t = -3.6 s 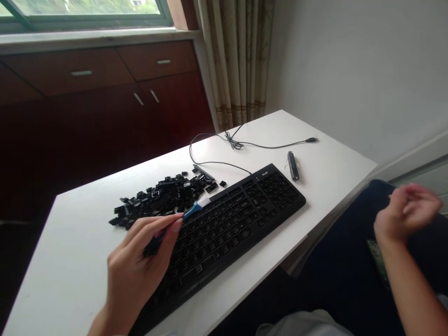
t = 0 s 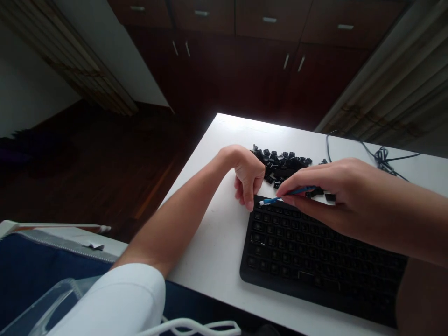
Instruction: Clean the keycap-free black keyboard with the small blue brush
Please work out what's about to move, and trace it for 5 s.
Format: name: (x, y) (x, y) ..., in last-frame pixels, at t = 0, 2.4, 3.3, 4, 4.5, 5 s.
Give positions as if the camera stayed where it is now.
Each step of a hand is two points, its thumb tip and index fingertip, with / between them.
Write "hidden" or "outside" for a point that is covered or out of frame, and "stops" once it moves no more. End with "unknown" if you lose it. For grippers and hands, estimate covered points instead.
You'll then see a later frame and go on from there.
small blue brush: (280, 198) (282, 200) (277, 203) (274, 196) (273, 201) (272, 207)
right hand: (295, 201)/(279, 200) (291, 199)/(280, 203) (288, 203)/(278, 203) (278, 197)/(271, 202) unknown

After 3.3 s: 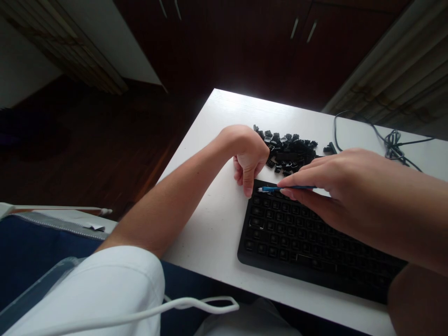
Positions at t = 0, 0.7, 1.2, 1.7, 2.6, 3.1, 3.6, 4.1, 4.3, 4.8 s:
small blue brush: (280, 189) (276, 182) (275, 187) (273, 193) (276, 191) (277, 190) (268, 188) (277, 188) (276, 187) hidden
right hand: (293, 189)/(280, 189) (282, 183)/(273, 188) unknown

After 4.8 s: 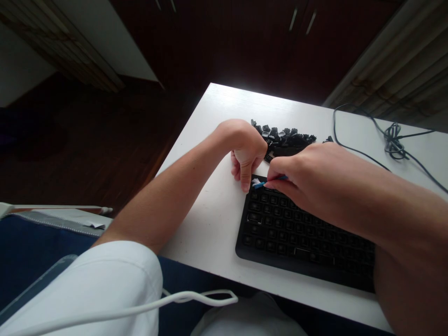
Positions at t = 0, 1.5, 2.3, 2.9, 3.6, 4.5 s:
small blue brush: hidden (265, 182) (268, 182) (270, 199) (273, 172) (270, 177)

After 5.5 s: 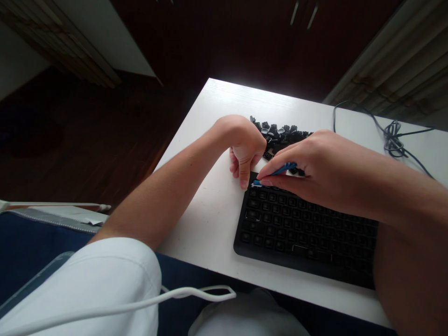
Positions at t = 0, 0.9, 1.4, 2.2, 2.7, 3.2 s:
left hand: (249, 191)/(244, 178) (246, 192)/(243, 179) (245, 189)/(244, 179) (249, 191)/(244, 178) (241, 187)/(243, 178) (241, 188)/(244, 179)

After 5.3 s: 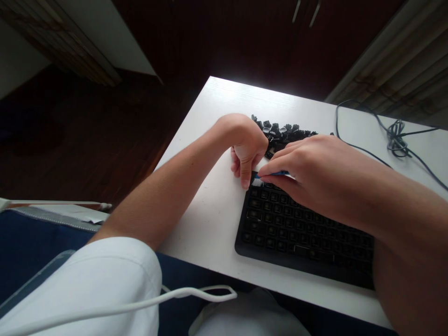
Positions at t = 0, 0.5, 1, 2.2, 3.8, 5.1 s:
left hand: (251, 192)/(244, 178) (252, 192)/(243, 178) (250, 191)/(243, 177) (241, 189)/(243, 178) (240, 187)/(242, 177) (250, 191)/(245, 178)

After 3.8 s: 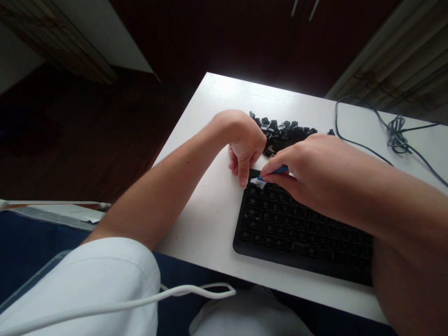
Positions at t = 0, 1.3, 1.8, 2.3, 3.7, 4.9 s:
small blue brush: (269, 175) (264, 170) (272, 171) hidden (272, 165) (268, 177)
left hand: (238, 185)/(240, 175) (248, 190)/(243, 176) (247, 187)/(240, 174) (248, 190)/(243, 176) (242, 185)/(241, 174) (242, 186)/(246, 176)
right hand: (271, 175)/(260, 179) (266, 171)/(253, 173) (274, 176)/(267, 179) unknown

